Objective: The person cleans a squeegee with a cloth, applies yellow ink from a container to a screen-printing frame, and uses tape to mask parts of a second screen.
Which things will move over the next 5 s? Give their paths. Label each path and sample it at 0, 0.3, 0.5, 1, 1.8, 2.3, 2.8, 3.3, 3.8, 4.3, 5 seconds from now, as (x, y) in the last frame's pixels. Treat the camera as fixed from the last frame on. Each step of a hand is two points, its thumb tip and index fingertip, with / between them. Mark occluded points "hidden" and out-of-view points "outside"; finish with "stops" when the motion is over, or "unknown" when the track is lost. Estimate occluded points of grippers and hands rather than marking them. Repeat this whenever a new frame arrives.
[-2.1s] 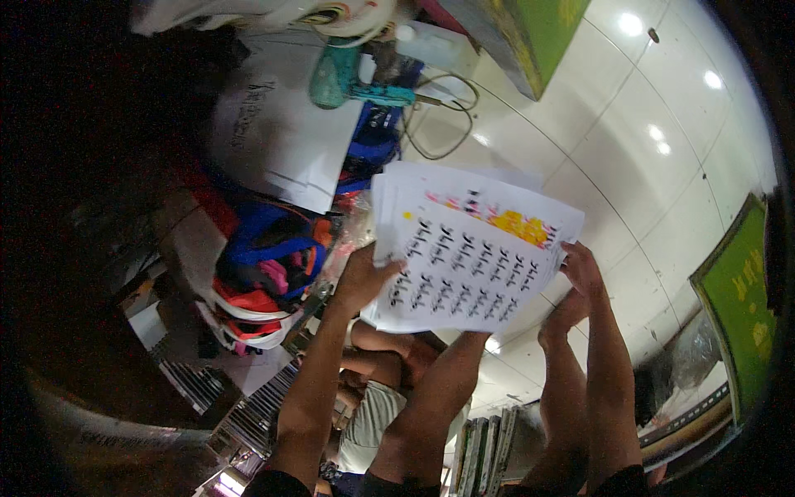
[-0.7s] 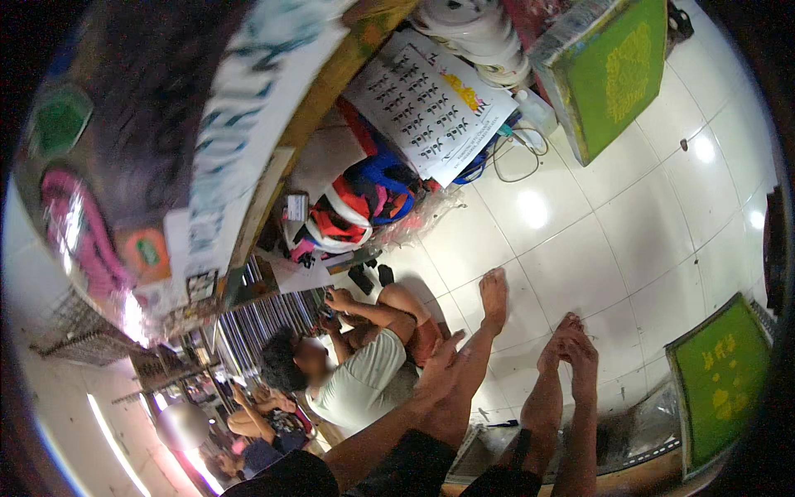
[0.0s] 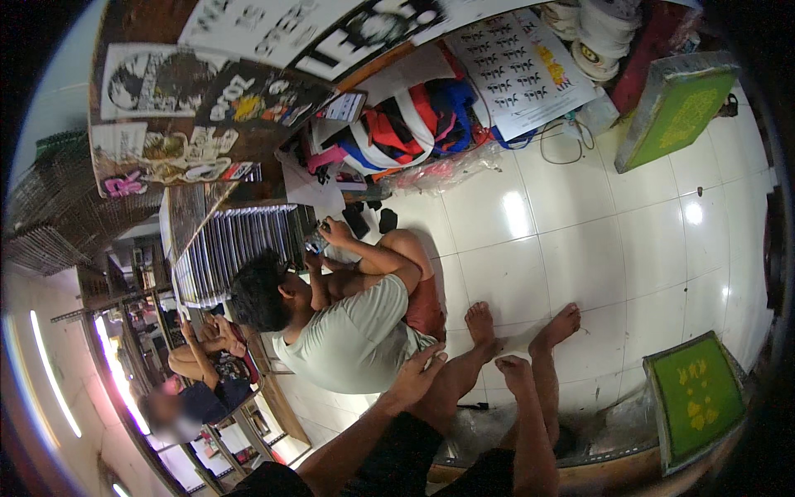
green printing screen with flower and lettering design: (677, 112) (677, 112) (677, 112) (677, 112) (703, 151) hidden hidden hidden outside outside outside
left hand: (444, 357)/(443, 347) (438, 354)/(436, 345) (433, 352)/(434, 342) (440, 356)/(439, 349) (416, 417)/(411, 402) (338, 380)/(473, 339) unknown
right hand: (497, 361)/(497, 362) (500, 358)/(500, 359) (497, 359)/(495, 357) (603, 290)/(602, 288) (695, 188)/(688, 175) unknown

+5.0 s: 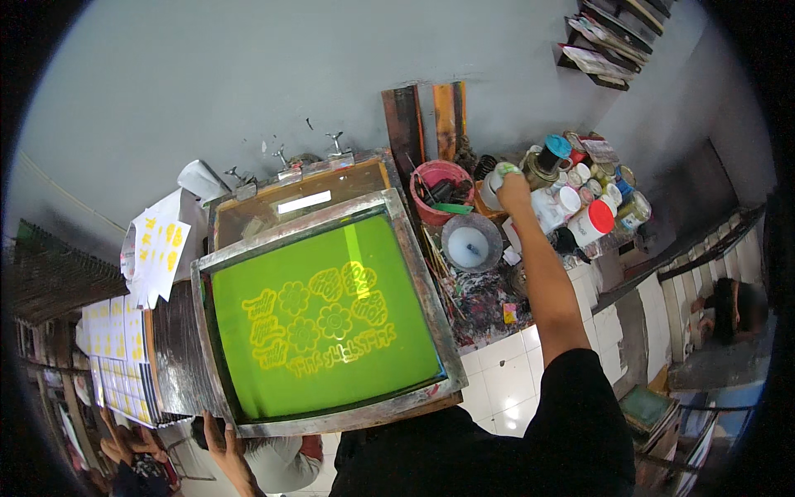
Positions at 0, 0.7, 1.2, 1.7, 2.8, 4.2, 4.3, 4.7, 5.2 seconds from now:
white tape roll with green core: (499, 186) (355, 383) (307, 398) (280, 412) (297, 420) (296, 405) (293, 406) (288, 409) (304, 433)
left hand: (227, 426)/(208, 411) (370, 396)/(343, 347) (272, 383)/(298, 365) (248, 386)/(282, 381) (271, 409)/(289, 401) (264, 392)/(287, 371) (281, 403)/(283, 368) (285, 412)/(273, 376) (298, 433)/(302, 428)
right hand: (504, 185)/(505, 182) (381, 401)/(370, 388) (336, 405)/(329, 401) (313, 415)/(304, 413) (326, 430)/(318, 421) (321, 413)/(313, 405) (319, 414)/(309, 403) (310, 415)/(295, 402) (320, 432)/(313, 420)

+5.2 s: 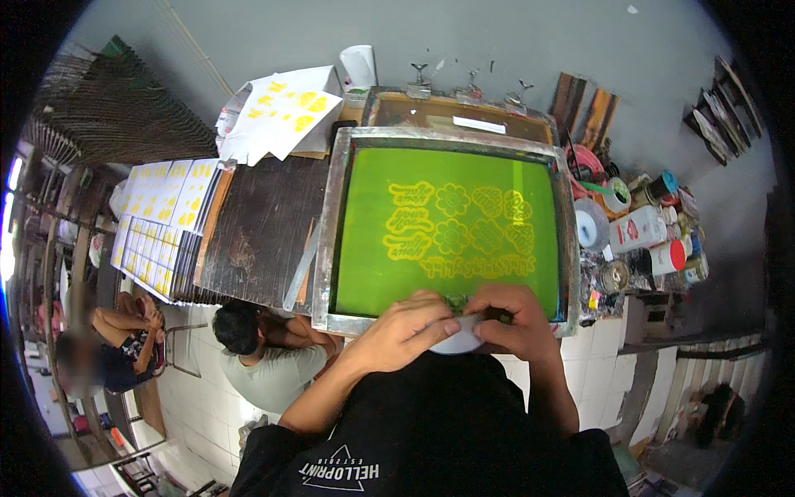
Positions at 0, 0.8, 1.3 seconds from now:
white tape roll with green core: (455, 331) (456, 320) (460, 301)
left hand: (453, 328)/(449, 326) (442, 308)/(448, 280) (445, 286)/(460, 263)

